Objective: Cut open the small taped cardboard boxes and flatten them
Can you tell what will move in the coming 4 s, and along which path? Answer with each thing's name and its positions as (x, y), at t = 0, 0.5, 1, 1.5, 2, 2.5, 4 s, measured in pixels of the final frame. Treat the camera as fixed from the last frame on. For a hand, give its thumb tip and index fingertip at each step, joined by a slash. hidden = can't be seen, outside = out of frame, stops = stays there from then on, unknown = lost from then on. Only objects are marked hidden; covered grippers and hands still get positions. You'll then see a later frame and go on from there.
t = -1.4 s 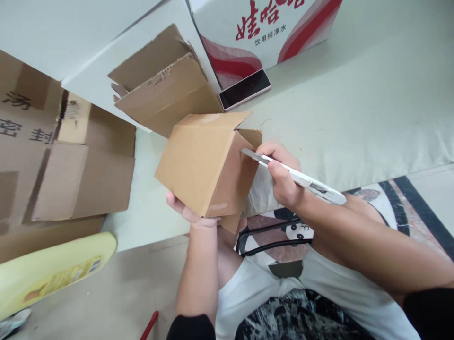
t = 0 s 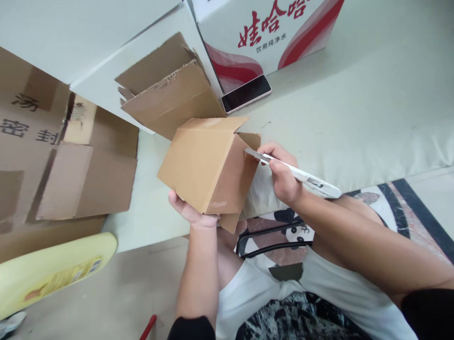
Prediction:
small tan cardboard box: (209, 169) (210, 169) (214, 169) (211, 168) (211, 167) (207, 167) (217, 160)
white utility knife: (294, 173) (293, 173) (284, 169) (280, 167) (286, 166) (286, 169) (290, 175)
left hand: (169, 188)/(188, 167) (170, 188)/(191, 166) (176, 185)/(189, 167) (176, 186)/(190, 168) (182, 188)/(196, 172) (173, 190)/(188, 168) (186, 185)/(193, 168)
right hand: (268, 158)/(255, 163) (265, 149)/(263, 149) (254, 152)/(266, 146) (249, 157)/(263, 144) (251, 155)/(267, 154) (252, 151)/(253, 163) (247, 154)/(244, 160)

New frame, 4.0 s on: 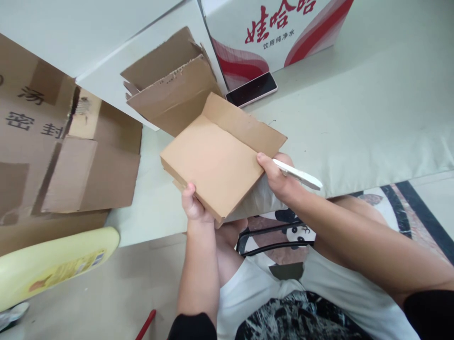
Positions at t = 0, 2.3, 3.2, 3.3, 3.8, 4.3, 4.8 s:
white utility knife: (295, 174) (305, 168) (296, 174) stops
right hand: (253, 152)/(249, 158) (263, 146)/(260, 151) (253, 154)/(248, 153) stops

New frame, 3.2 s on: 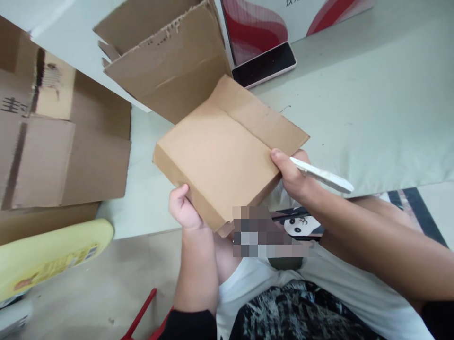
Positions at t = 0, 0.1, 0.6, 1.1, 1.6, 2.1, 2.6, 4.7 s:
left hand: (186, 183)/(188, 165) (182, 185)/(184, 165) (181, 184)/(183, 166) (173, 181)/(186, 169) (170, 179)/(186, 165) (173, 179)/(186, 169) (177, 183)/(189, 172) unknown
right hand: (269, 147)/(259, 144) (270, 147)/(259, 147) (269, 148)/(260, 147) (267, 151)/(260, 147) (269, 150)/(262, 146) (269, 149)/(262, 147) (269, 147)/(269, 152) (266, 150)/(270, 155)

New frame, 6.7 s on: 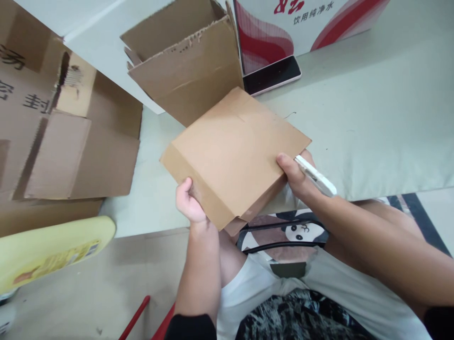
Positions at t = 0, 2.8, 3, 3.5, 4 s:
small tan cardboard box: (234, 157) (231, 160) (231, 160) (227, 156) (223, 153)
white utility knife: (314, 175) (340, 184) (339, 184) (390, 163) (353, 161)
left hand: (187, 178)/(193, 174) (191, 175)/(199, 166) (190, 175)/(196, 165) (185, 174)/(187, 165) (175, 171)/(178, 160)
right hand: (275, 155)/(271, 140) (285, 165)/(280, 168) (285, 163)/(281, 167) (348, 129)/(327, 142) (320, 125)/(307, 128)

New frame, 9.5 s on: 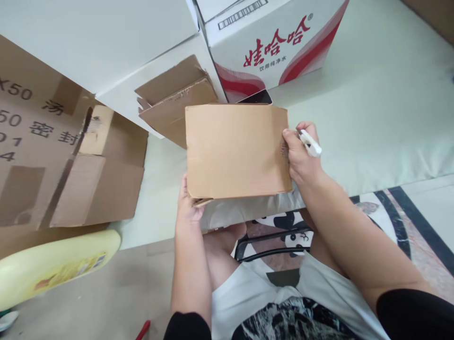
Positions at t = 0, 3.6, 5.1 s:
small tan cardboard box: (238, 151) (210, 157) outside
white utility knife: (308, 142) (312, 154) outside
right hand: (282, 129)/(297, 132) (272, 152)/(268, 148) outside

